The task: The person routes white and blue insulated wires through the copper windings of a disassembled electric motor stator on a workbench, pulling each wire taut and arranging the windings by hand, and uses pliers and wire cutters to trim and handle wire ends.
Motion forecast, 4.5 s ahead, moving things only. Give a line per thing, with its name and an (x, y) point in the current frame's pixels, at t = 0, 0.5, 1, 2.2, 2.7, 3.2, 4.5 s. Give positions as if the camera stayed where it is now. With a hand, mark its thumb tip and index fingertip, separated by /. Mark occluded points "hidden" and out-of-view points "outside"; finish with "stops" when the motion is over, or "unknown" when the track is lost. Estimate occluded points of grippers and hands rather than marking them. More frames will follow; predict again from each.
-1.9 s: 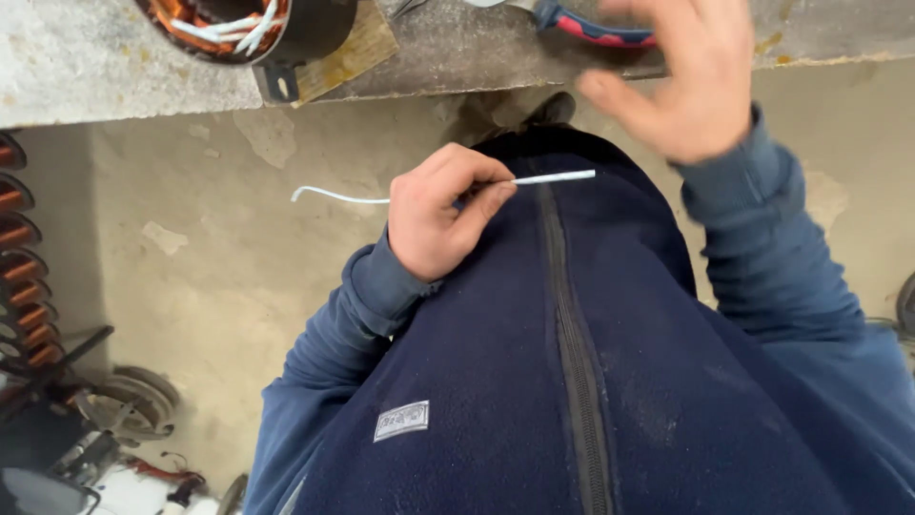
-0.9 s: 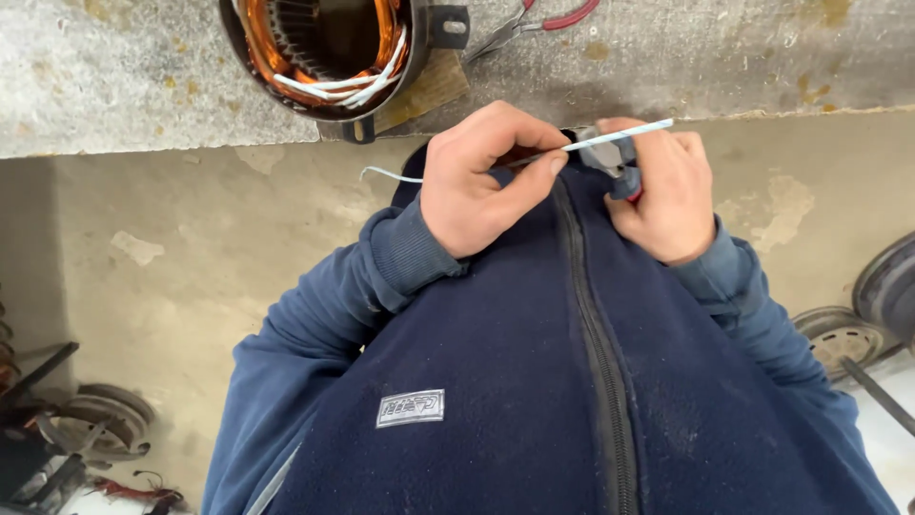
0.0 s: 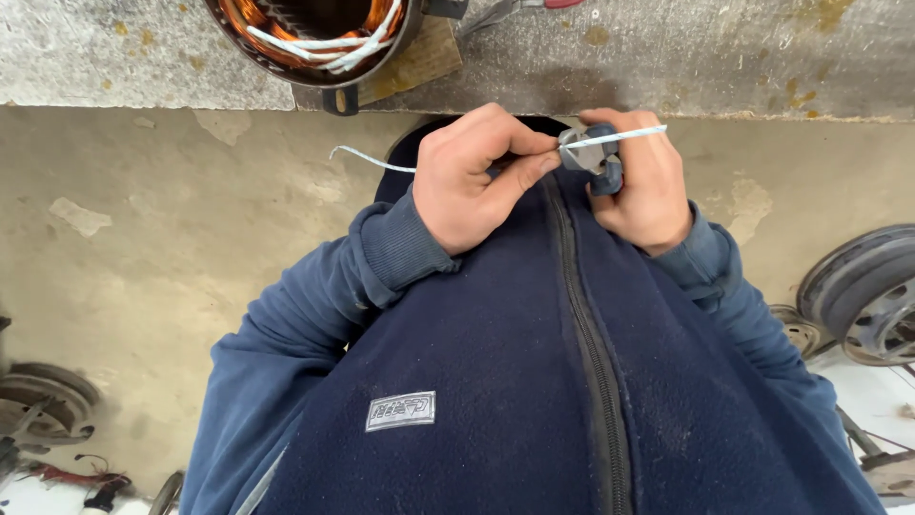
red and blue handled wire cutters: (598, 157) (598, 173) (593, 172) (589, 174) (616, 162) outside hidden
long white insulation sleeve: (493, 162) hidden hidden (519, 182) (244, 125) outside hidden
short white insulation sleeve piece: hidden (591, 165) (585, 147) (571, 137) (438, 119) outside outside
left hand: (551, 160)/(546, 146) (580, 175)/(587, 167) (566, 157)/(581, 171) (547, 141)/(567, 170) (424, 146)/(445, 157) outside unknown
right hand: (597, 178)/(591, 115) (574, 176)/(584, 152) (579, 176)/(573, 136) (582, 186)/(581, 158) (619, 168)/(618, 142) (702, 20)/outside outside

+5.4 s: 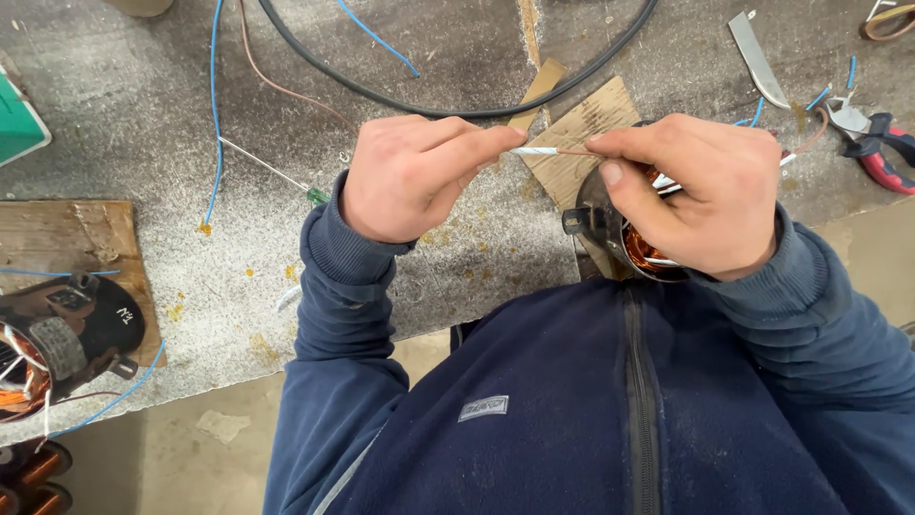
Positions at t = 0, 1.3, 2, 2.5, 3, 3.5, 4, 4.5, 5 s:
short white insulation sleeve piece: (515, 150) (544, 170) (562, 178) (586, 182) (557, 203) (559, 217) (622, 198) (707, 167) hidden
thin copper lead wire: (575, 152) (565, 169) (582, 180) hidden hidden hidden (594, 194) hidden hidden
left hand: (482, 161)/(517, 132) (555, 179)/(548, 163) (556, 189)/(554, 166) (550, 191)/(577, 180) (530, 197)/(520, 185) (535, 219)/(537, 202) (617, 222)/(596, 178) (724, 177)/(719, 147) (747, 149)/(756, 120)
right hand: (611, 162)/(603, 144) (574, 178)/(578, 161) (588, 197)/(595, 172) (592, 192)/(598, 173) (591, 209)/(592, 167) (569, 237)/(569, 190) (643, 207)/(655, 181) (710, 172)/(704, 156) (689, 165)/(683, 160)

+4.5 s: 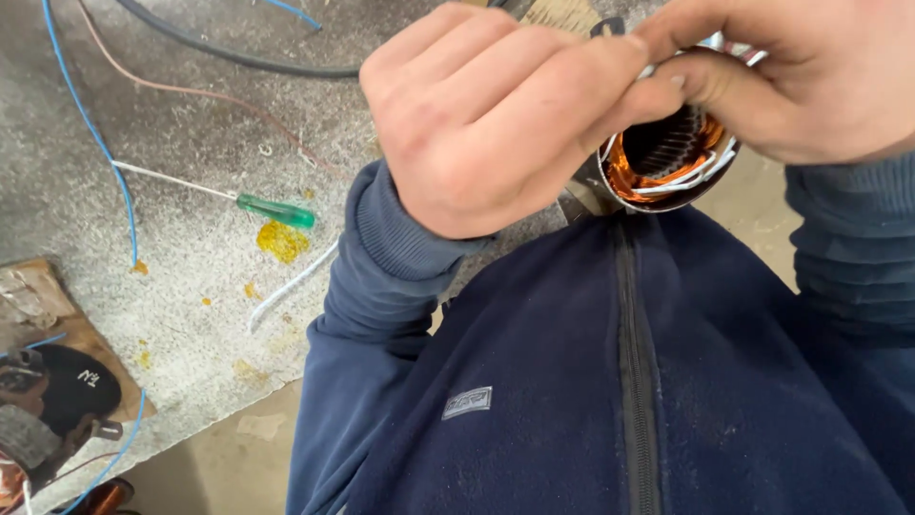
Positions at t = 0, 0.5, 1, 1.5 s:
left hand: (653, 90)/(633, 50) (680, 41)/outside unknown
right hand: (665, 69)/(655, 48) (646, 61)/(637, 55) (671, 53)/(676, 64) (688, 36)/(675, 25)

